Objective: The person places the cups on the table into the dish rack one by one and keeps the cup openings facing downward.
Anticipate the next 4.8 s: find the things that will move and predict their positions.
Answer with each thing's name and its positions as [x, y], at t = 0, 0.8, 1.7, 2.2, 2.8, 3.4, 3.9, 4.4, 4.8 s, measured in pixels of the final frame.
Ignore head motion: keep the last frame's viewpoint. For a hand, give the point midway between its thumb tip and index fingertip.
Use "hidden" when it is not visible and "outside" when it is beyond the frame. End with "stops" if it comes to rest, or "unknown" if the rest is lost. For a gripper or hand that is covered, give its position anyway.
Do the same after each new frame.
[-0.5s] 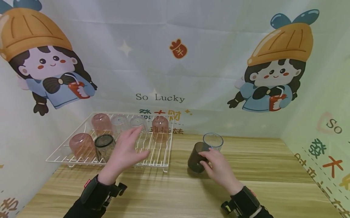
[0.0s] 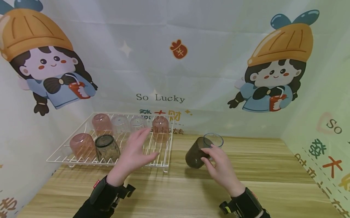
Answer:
dark gray glass cup: [198, 153] [197, 146] [195, 140] [194, 138] [192, 137] [190, 135] [187, 135] [184, 134] [179, 134]
left hand: [152, 137] [164, 139] [174, 137] [177, 137] [180, 137] [178, 136] [176, 134] [174, 134] [169, 134]
right hand: [195, 151] [197, 146] [198, 144] [198, 141] stops

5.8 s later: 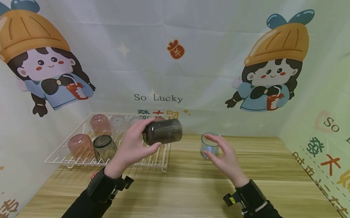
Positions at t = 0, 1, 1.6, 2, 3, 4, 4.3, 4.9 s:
dark gray glass cup: [163, 131] [152, 133] [147, 139] [146, 142] [138, 147] [132, 150] stops
left hand: [156, 131] [147, 130] [142, 134] [141, 136] [135, 141] [131, 144] [131, 144] [132, 139]

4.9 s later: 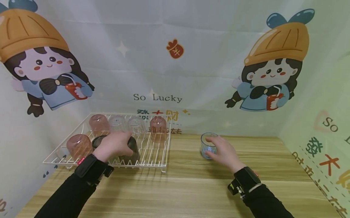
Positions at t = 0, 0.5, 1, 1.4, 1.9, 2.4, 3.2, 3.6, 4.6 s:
clear glass with blue base: [209, 146] [209, 146] [209, 146] [209, 146] [210, 146] [210, 146] [208, 147] [207, 147] [204, 138]
left hand: [131, 140] [133, 137] [133, 136] [134, 136] [138, 135] [145, 135] [155, 135] [158, 134] [164, 131]

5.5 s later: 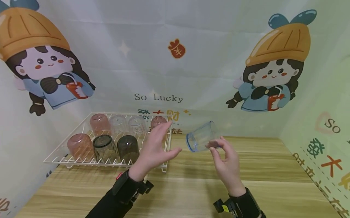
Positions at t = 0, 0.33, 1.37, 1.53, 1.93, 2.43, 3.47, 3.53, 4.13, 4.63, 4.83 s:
clear glass with blue base: [202, 137] [200, 136] [201, 136] [201, 136] [200, 135] [195, 134] [187, 136] [186, 136] [177, 138] [169, 138] [166, 139]
left hand: [172, 133] [176, 133] [186, 137] [187, 137] [186, 136] [183, 134] [176, 135] [176, 135] [167, 135] [160, 135] [158, 136]
right hand: [203, 143] [204, 143] [205, 143] [205, 143] [204, 142] [203, 140] [207, 139] [207, 140] [209, 142] [212, 143] [213, 144]

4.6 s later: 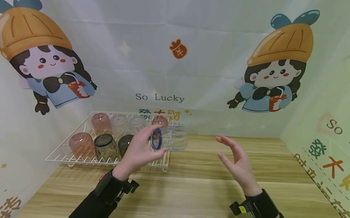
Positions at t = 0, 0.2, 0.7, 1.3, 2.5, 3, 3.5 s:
clear glass with blue base: [170, 138] [167, 139] [161, 140] [157, 142] [155, 147] [155, 150] [155, 150]
left hand: [161, 135] [159, 135] [154, 134] [151, 134] [150, 139] [153, 141] [154, 141]
right hand: [213, 143] [213, 144] [215, 147] [215, 150] [215, 155] [213, 156] [211, 157]

